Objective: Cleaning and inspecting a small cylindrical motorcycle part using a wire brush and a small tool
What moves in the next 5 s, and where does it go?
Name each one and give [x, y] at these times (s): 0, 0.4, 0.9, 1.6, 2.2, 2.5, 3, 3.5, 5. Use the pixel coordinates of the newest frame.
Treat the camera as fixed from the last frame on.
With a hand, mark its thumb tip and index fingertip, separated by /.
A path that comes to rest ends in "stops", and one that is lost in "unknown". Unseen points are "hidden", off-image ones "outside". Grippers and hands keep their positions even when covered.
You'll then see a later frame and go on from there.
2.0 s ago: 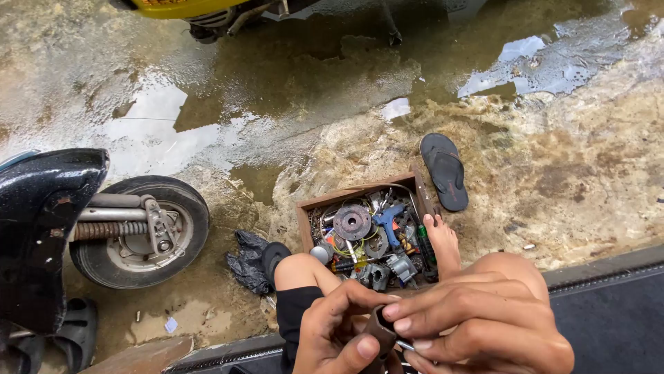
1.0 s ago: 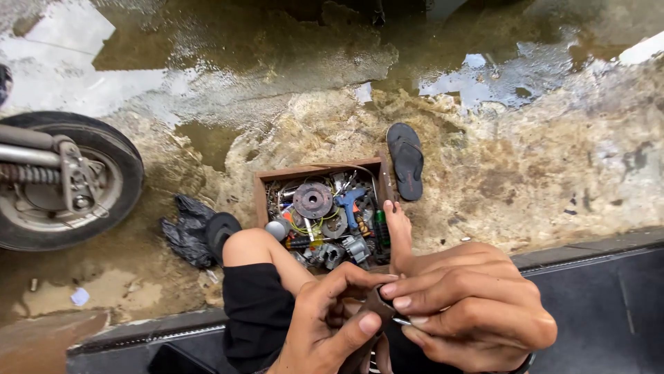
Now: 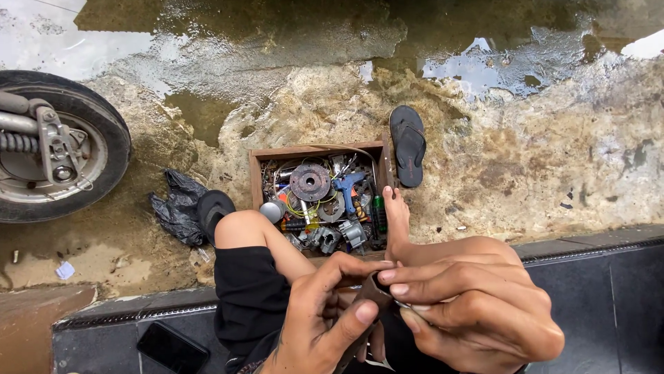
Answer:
rusty metal tube with holes: [368, 312] [360, 310] [300, 310] [212, 287] [204, 270] [225, 254] [218, 258] [222, 256] [285, 251]
small thin silver tool: [404, 304] [395, 301] [506, 255] hidden hidden hidden hidden hidden hidden
left hand: [372, 305]/[385, 271] [363, 294]/[383, 267] [289, 264]/[334, 251] [217, 262]/[235, 234] [205, 247]/[214, 225] [226, 231]/[236, 216] [219, 237]/[228, 222] [214, 238]/[231, 224] [269, 223]/[296, 212]
right hand: [398, 311]/[432, 315] [393, 311]/[413, 303] [482, 246]/[508, 232] [402, 228]/[412, 231] [342, 188]/[344, 188] [323, 194]/[324, 193] [319, 199]/[316, 189] [374, 190]/[373, 189] [391, 132]/[380, 142]

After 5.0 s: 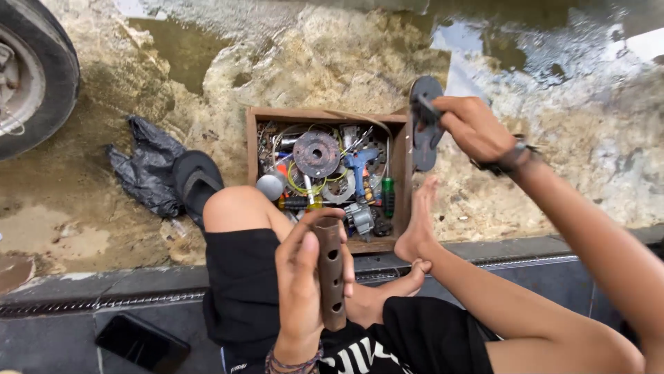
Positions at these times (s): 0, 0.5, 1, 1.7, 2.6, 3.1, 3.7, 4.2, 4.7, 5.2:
rusty metal tube with holes: [331, 272] [405, 360] [445, 357] outside outside outside outside [487, 358] outside outside
black wire brush: [428, 110] [581, 244] [634, 343] [592, 341] [565, 328] [564, 332] [582, 335] [621, 365] outside outside
left hand: [313, 234]/[342, 216] [400, 332]/[406, 295] [448, 312]/[468, 274] outside/[494, 316] outside/[470, 326] outside/[489, 370] outside/[449, 299] outside/[442, 270] outside/[469, 290] outside/[467, 318]
right hand: [445, 117]/[425, 126] [466, 303]/[509, 257] outside/[576, 290] [526, 366]/[516, 323] [529, 367]/[503, 342] [524, 353]/[487, 307] outside/[544, 329] outside/[597, 323] [401, 184]/[412, 181] [454, 237]/[461, 222]

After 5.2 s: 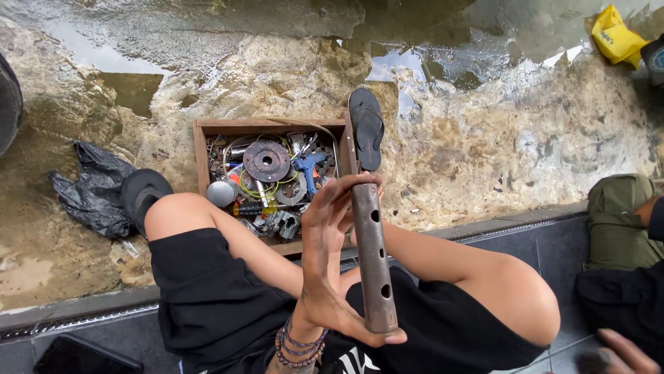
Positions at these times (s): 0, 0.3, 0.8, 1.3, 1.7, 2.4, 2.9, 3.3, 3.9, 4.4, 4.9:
rusty metal tube with holes: [373, 258] [376, 260] [373, 249] [377, 239] [384, 240] [384, 233] [385, 248] [373, 221] [369, 239] [381, 234] [380, 236]
black wire brush: [596, 360] [589, 304] [438, 197] [429, 175] [431, 192] [438, 168] [451, 159] [398, 193] [395, 182] [436, 184] [439, 188]
left hand: [401, 338]/[333, 183] [400, 338]/[335, 186] [399, 322]/[314, 172] [405, 300]/[322, 168] [412, 296]/[337, 186] [413, 282]/[342, 182] [414, 315]/[334, 186] [404, 250]/[349, 202] [405, 283]/[337, 186] [409, 269]/[362, 189] [407, 273]/[363, 190]
right hand: [402, 221]/[408, 209] [501, 298]/[494, 249] [409, 274]/[418, 220] [399, 221]/[413, 184] [394, 277]/[410, 225] [396, 236]/[419, 187] [413, 173]/[427, 159] [367, 230]/[388, 221] [429, 235]/[386, 178] [399, 215]/[416, 194] [397, 221]/[414, 198]

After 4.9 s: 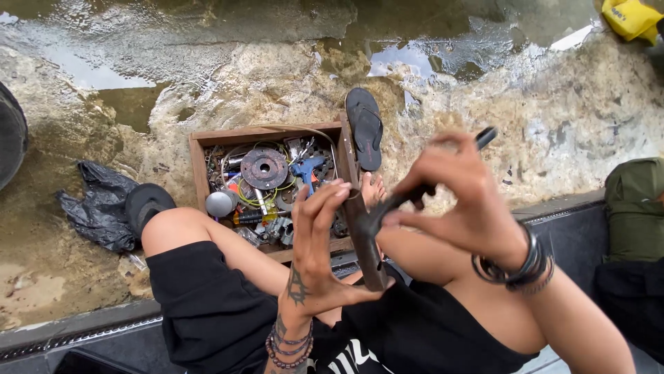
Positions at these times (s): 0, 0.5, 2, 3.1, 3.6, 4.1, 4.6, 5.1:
rusty metal tube with holes: [364, 241] [368, 241] [374, 203] [397, 215] [359, 255] [348, 231] [324, 215] [308, 204]
black wire brush: [423, 187] [429, 214] [406, 181] [452, 195] [393, 221] [359, 207] [344, 241] [380, 223]
left hand: [395, 277]/[344, 194] [401, 284]/[343, 190] [399, 306]/[355, 239] [400, 348]/[359, 338] [382, 332]/[335, 178] [375, 261]/[318, 173] [261, 188]/[250, 172] [275, 194]/[277, 173]
right hand: [381, 224]/[398, 199] [395, 275]/[408, 242] [369, 213]/[376, 202] [397, 244]/[386, 196] [372, 273]/[345, 244] [336, 253]/[337, 168] [340, 263]/[350, 236] [360, 280]/[377, 224]

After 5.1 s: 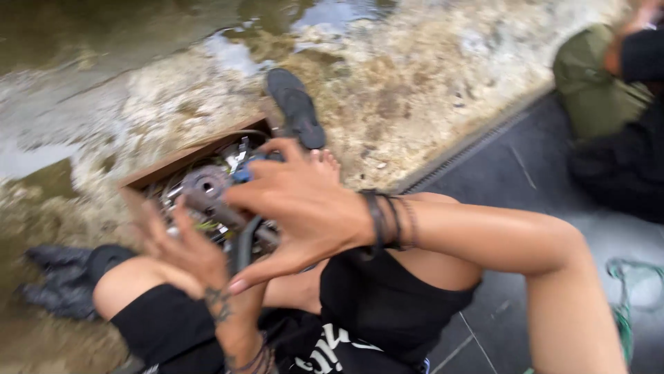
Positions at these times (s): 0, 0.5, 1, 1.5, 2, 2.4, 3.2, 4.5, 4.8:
rusty metal tube with holes: [228, 216] [247, 220] [229, 221] [238, 216] [211, 227] [206, 227] [210, 230] [180, 237] [208, 231]
black wire brush: [252, 223] [248, 219] [281, 187] [285, 202] [304, 260] [304, 256] [323, 268] [262, 294] [245, 226]
left hand: [186, 220]/[179, 199] [212, 218]/[196, 194] [283, 216]/[177, 201] [211, 219]/[192, 196] [258, 230]/[164, 207] [254, 233]/[161, 209] [263, 234]/[157, 216] [235, 231]/[129, 250] [267, 244]/[154, 202]
right hand: [238, 293]/[256, 224] [236, 333]/[247, 257] [269, 296]/[274, 233] [249, 329]/[270, 259] [317, 373]/[253, 312] [311, 371]/[264, 306] outside/[279, 309] [239, 356]/[267, 285] [257, 265]/[241, 199]

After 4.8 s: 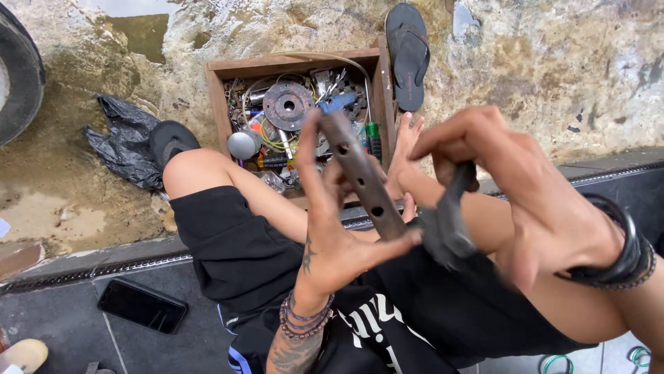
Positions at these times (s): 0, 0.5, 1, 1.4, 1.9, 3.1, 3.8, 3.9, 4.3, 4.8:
rusty metal tube with holes: [362, 176] [368, 212] [371, 237] [280, 199] [334, 192] [341, 236] [323, 239] [305, 247] [295, 258] [302, 259]
black wire brush: [454, 203] [480, 171] [529, 136] [478, 161] [408, 173] [435, 152] [416, 164] [401, 172] [399, 173] [437, 140]
left hand: [424, 221]/[313, 117] [430, 240]/[333, 145] [438, 327]/[335, 152] [246, 190]/[254, 134] [317, 192]/[302, 122] [333, 224]/[323, 146] [313, 232]/[304, 148] [292, 242]/[274, 152] [276, 257]/[264, 161] [290, 262]/[271, 162]
right hand: [533, 281]/[420, 158] [405, 298]/[440, 221] [429, 219]/[471, 149] [434, 200]/[434, 159] [356, 267]/[373, 201] [369, 246]/[405, 165] [336, 292]/[369, 196] [333, 302]/[360, 201] [323, 318]/[358, 204] [348, 255]/[394, 174]

